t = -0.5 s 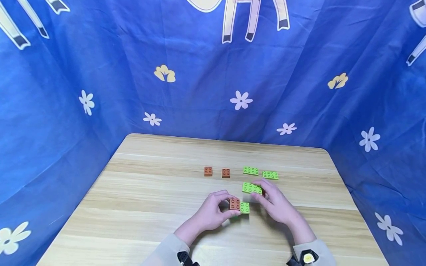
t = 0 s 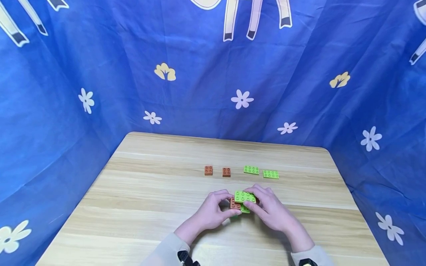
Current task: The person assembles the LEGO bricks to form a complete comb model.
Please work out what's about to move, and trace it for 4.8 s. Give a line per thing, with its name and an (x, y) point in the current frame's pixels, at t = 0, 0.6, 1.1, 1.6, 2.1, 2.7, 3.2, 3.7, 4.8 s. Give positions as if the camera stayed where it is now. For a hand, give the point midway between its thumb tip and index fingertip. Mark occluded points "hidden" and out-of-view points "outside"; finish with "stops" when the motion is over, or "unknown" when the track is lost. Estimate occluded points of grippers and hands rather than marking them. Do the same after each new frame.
right hand: (233, 199) (229, 203) stops

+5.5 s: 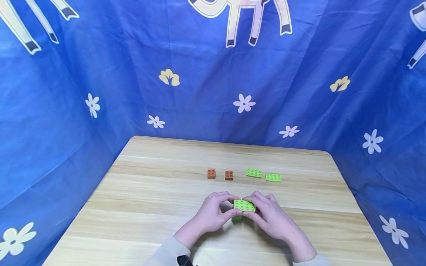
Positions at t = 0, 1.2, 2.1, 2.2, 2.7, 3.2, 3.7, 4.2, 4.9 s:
brown 2x2 LEGO brick: (229, 176) (229, 176) (230, 175) (230, 176) (230, 175) (232, 179) (237, 188) (238, 199) (239, 201)
left hand: (231, 208) (221, 176) (222, 177) (222, 177) (224, 177) (228, 180) (233, 191) (233, 202) (234, 205)

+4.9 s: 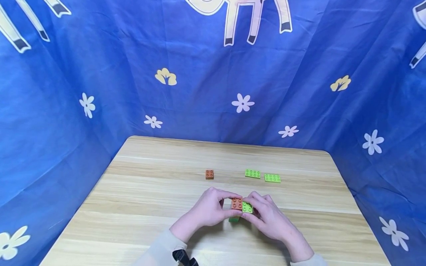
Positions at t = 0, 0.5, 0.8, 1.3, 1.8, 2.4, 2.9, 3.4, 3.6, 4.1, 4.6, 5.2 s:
right hand: (229, 212) (228, 212) (229, 213) (228, 213) (229, 211) (229, 212) (228, 212) (228, 212) (229, 212) (233, 213) (240, 212) (253, 202)

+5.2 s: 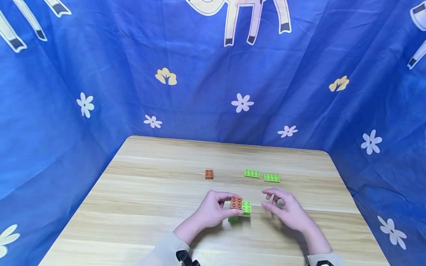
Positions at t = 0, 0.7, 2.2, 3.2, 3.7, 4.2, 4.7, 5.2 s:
lime green 2x4 LEGO plate: (272, 177) (272, 177) (272, 177) (274, 175) (267, 178) (259, 184) (248, 193) (244, 198)
right hand: (252, 200) (264, 181) (263, 179) (264, 176) (257, 180) (249, 186) (237, 195) (233, 200)

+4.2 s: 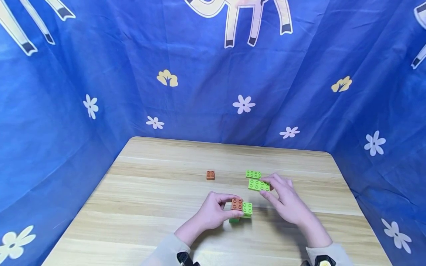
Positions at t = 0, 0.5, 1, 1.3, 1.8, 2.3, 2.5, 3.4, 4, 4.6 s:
lime green 2x4 LEGO plate: (259, 185) (248, 194) (244, 199) (243, 201) stops
right hand: (249, 187) (238, 196) (233, 201) (233, 203) stops

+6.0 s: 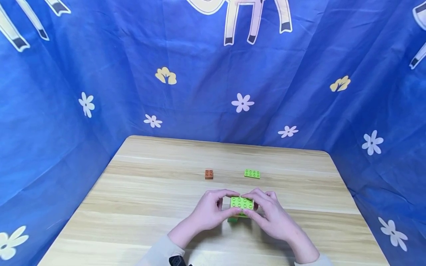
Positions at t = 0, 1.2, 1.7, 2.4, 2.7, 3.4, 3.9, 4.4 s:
brown 2x2 LEGO brick: (209, 174) (209, 174) (209, 174) (211, 171) (217, 172) (233, 186) (236, 196) (236, 197)
left hand: (230, 204) (195, 169) (199, 173) (202, 172) (209, 173) (227, 187) (229, 198) (230, 200)

